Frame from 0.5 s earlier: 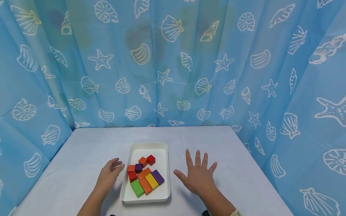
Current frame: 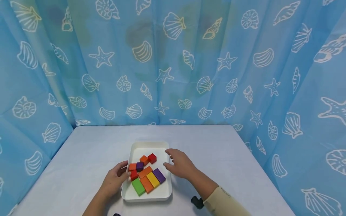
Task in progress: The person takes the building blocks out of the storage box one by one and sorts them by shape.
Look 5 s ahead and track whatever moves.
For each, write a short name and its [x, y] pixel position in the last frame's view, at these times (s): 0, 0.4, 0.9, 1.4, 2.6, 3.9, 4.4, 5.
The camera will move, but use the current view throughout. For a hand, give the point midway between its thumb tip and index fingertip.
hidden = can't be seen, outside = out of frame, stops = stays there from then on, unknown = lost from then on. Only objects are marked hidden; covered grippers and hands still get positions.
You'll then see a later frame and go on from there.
red cube block: [152, 158] [152, 158] [151, 158] [156, 147] [174, 150] stops
right hand: [167, 156] [155, 156] [153, 157] [158, 149] [175, 150] [147, 156] [147, 161] [146, 160]

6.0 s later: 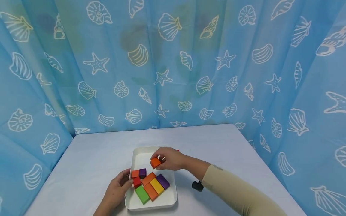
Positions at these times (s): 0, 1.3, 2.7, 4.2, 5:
orange cube block: [155, 163] [185, 153] hidden [184, 153] [184, 153]
purple cube block: [143, 173] [143, 173] [143, 173] [142, 173] [170, 156]
right hand: [158, 162] [186, 154] [164, 152] [145, 172] [171, 154]

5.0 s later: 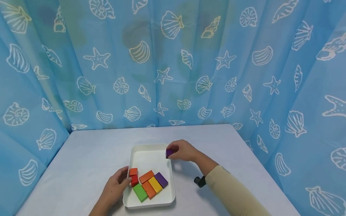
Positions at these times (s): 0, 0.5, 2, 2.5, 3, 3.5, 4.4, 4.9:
purple cube block: [169, 154] [188, 149] [192, 151] stops
orange cube block: [134, 172] [134, 172] [134, 172] [134, 172] [134, 172] [134, 172] [134, 172] [140, 162]
right hand: [170, 152] [189, 148] [190, 147] [177, 144] [153, 142] [140, 163] [138, 173] [142, 163]

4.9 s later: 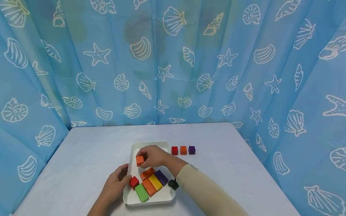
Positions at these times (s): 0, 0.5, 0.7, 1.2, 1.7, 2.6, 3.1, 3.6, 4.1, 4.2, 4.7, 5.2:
orange cube block: [140, 160] [161, 149] [173, 144] [197, 143] [200, 148] stops
right hand: [143, 161] [162, 149] [174, 145] [197, 143] [200, 148] [200, 149] [198, 148] [189, 145] [165, 149] [160, 151] [139, 169] [138, 180]

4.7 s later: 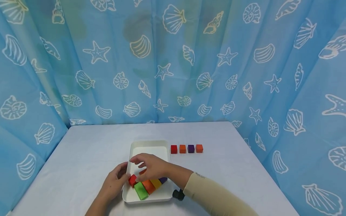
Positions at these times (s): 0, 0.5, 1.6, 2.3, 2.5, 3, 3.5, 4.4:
red cube block: [133, 181] [133, 180] [156, 152] [180, 143] [187, 143] [199, 142] [208, 145] [207, 148]
right hand: [138, 168] [138, 179] [159, 150] [183, 142] [189, 141] [201, 141] [210, 143] [210, 146]

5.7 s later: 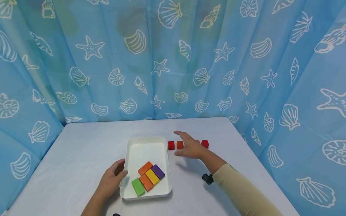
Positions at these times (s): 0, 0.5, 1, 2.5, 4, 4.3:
orange rectangular block: [145, 168] [145, 168] [144, 168] [169, 155] [174, 172] [174, 172]
right hand: [177, 141] [152, 155] [148, 167] [169, 154] [175, 172] [175, 171]

